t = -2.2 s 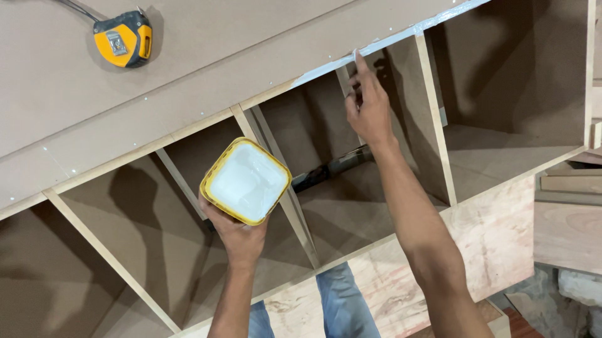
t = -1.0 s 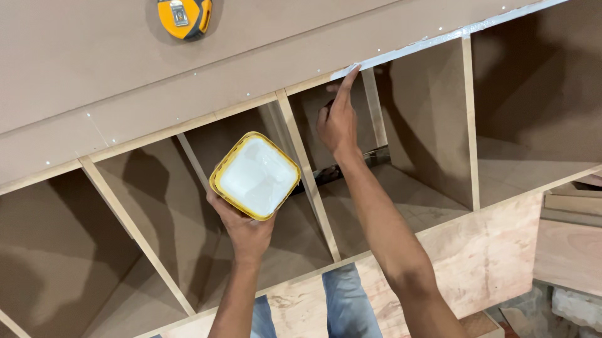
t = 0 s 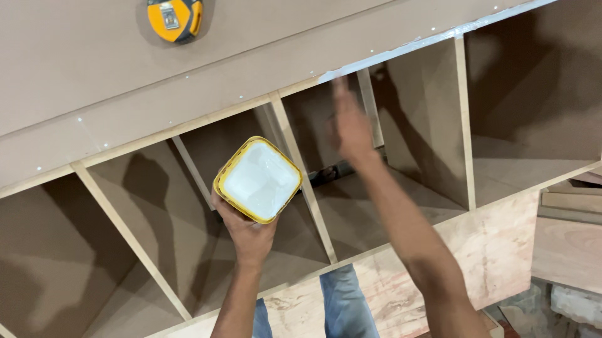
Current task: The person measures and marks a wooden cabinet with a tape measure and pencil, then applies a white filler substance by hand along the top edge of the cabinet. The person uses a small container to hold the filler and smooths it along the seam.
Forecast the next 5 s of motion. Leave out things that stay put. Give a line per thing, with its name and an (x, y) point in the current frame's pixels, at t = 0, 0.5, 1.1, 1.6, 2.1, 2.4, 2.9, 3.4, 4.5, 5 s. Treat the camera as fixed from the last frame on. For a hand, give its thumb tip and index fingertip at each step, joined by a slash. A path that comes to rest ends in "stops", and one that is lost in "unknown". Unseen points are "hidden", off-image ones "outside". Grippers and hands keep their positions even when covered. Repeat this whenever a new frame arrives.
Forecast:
yellow plastic tub of white filler: (258, 180) (261, 177) (251, 169) (176, 207) (189, 159) (197, 167) (203, 163) (203, 163) (214, 171) (211, 168)
left hand: (283, 202)/(224, 175) (286, 198)/(226, 172) (272, 181)/(219, 173) (215, 219)/(99, 214) (221, 185)/(138, 162) (224, 190)/(152, 168) (232, 188)/(162, 163) (234, 189)/(161, 163) (240, 195)/(172, 165) (235, 194)/(174, 161)
right hand: (335, 121)/(344, 76) (394, 94)/(430, 48) (295, 228)/(295, 165) (221, 297)/(220, 206) (314, 158)/(324, 122) (332, 112)/(357, 77) (339, 95)/(369, 64) (317, 98)/(359, 73) (332, 98)/(359, 59) (309, 119)/(323, 84)

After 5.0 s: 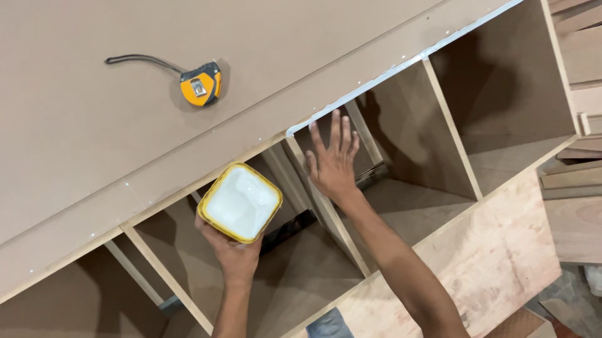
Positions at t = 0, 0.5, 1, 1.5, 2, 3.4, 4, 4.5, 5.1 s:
yellow plastic tub of white filler: (240, 203) (241, 206) (238, 207) (238, 209) (239, 208) (226, 212) (239, 209) (248, 204) (261, 199)
left hand: (264, 221)/(208, 202) (265, 223)/(209, 205) (263, 224)/(206, 208) (262, 226)/(205, 209) (265, 225)/(207, 209) (255, 228)/(193, 215) (267, 228)/(207, 210) (275, 221)/(214, 206) (289, 215)/(227, 201)
right hand: (313, 148)/(319, 118) (298, 145)/(314, 117) (294, 152)/(312, 119) (311, 141)/(327, 112) (298, 154)/(312, 122) (314, 159)/(336, 120) (317, 159)/(339, 119) (342, 138)/(342, 110) (346, 125)/(341, 102)

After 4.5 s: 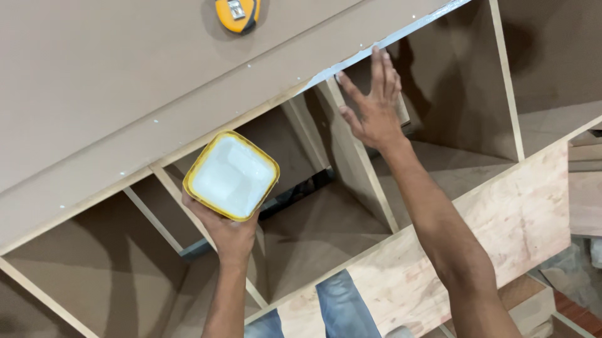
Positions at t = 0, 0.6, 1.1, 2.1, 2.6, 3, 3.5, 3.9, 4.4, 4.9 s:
yellow plastic tub of white filler: (231, 177) (245, 172) (240, 174) (169, 235) (162, 167) (171, 193) (172, 191) (173, 187) (181, 188) (188, 189)
left hand: (261, 196)/(194, 178) (277, 190)/(208, 173) (273, 191)/(202, 177) (199, 235)/(129, 269) (203, 188)/(104, 182) (207, 207)/(127, 196) (206, 207)/(128, 194) (208, 207)/(128, 193) (213, 209)/(134, 196) (225, 208)/(146, 195)
right hand: (339, 106)/(340, 73) (344, 92)/(340, 65) (325, 107)/(329, 73) (206, 296)/(209, 225) (276, 201)/(272, 161) (314, 121)/(349, 84) (324, 107)/(358, 69) (306, 114)/(340, 75) (303, 120)/(311, 84) (321, 112)/(345, 68)

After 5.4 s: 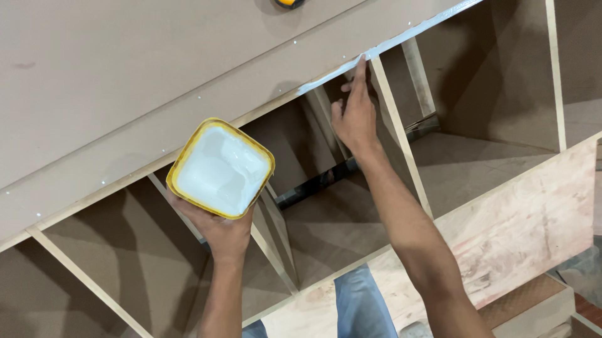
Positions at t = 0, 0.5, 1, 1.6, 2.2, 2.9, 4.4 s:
yellow plastic tub of white filler: (221, 169) (229, 168) (229, 170) (242, 164) (246, 158) (246, 162) (246, 164)
left hand: (256, 189)/(179, 172) (263, 188)/(187, 169) (262, 186)/(195, 169) (278, 180)/(204, 165) (280, 178)/(207, 163) (277, 179)/(211, 163) (278, 183)/(208, 164)
right hand: (340, 105)/(366, 57) (325, 118)/(354, 70) (350, 94)/(383, 48) (337, 102)/(371, 57) (335, 110)/(360, 62) (336, 110)/(365, 60) (364, 90)/(393, 43)

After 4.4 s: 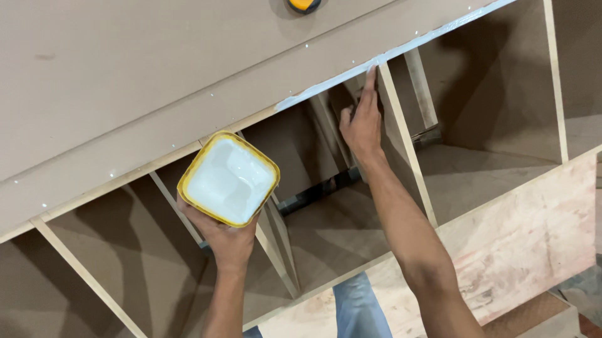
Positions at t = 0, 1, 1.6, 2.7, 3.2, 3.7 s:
yellow plastic tub of white filler: (229, 179) (177, 221) (118, 285) hidden hidden (147, 163)
left hand: (261, 198)/(191, 178) (219, 234)/(131, 230) (166, 291)/(53, 295) unknown
right hand: (349, 109)/(374, 67) (339, 105)/(376, 70) (286, 192)/(286, 153) unknown

